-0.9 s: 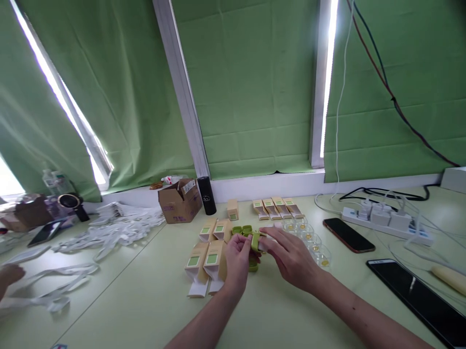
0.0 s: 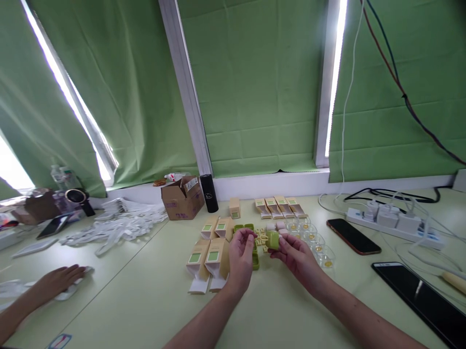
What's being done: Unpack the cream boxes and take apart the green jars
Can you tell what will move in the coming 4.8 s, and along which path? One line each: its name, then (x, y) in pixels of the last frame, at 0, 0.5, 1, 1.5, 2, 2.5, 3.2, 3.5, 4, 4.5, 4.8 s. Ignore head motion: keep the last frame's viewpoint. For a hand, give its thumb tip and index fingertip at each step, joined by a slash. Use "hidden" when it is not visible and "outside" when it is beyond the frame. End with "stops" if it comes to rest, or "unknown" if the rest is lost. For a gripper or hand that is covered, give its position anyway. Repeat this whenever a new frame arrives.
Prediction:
green jar shell: (273, 239) (268, 239) (267, 243) (267, 244) (265, 243) (266, 242) (268, 242) (265, 238) (257, 234) stops
white inner cream cup: (272, 243) (276, 242) (276, 244) (275, 245) (273, 245) (275, 245) (276, 239) (285, 232) (285, 234) (281, 239) (276, 253)
left hand: (254, 233)/(254, 236) (266, 246)/(262, 231) (269, 247)/(271, 236) (269, 249)/(271, 237) (267, 248)/(272, 237) (268, 248)/(271, 236) (271, 248)/(268, 234) (265, 243)/(259, 228) (258, 238)/(252, 224) stops
right hand: (281, 240)/(274, 240) (275, 246)/(274, 237) (277, 250)/(271, 237) (277, 250)/(269, 238) (278, 251)/(269, 237) (276, 250)/(270, 238) (279, 240)/(275, 234) (291, 230)/(282, 228) (283, 236)/(281, 227) (282, 244)/(280, 232) (286, 259)/(274, 253)

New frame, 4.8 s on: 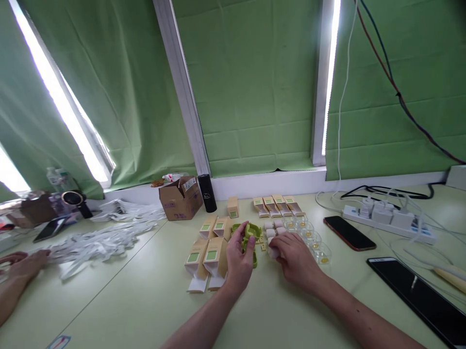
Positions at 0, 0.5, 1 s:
left hand: (253, 236)/(247, 223) (254, 237)/(249, 223) (260, 242)/(250, 227)
right hand: (284, 257)/(271, 251) (284, 259)/(272, 253) (281, 253)/(269, 240)

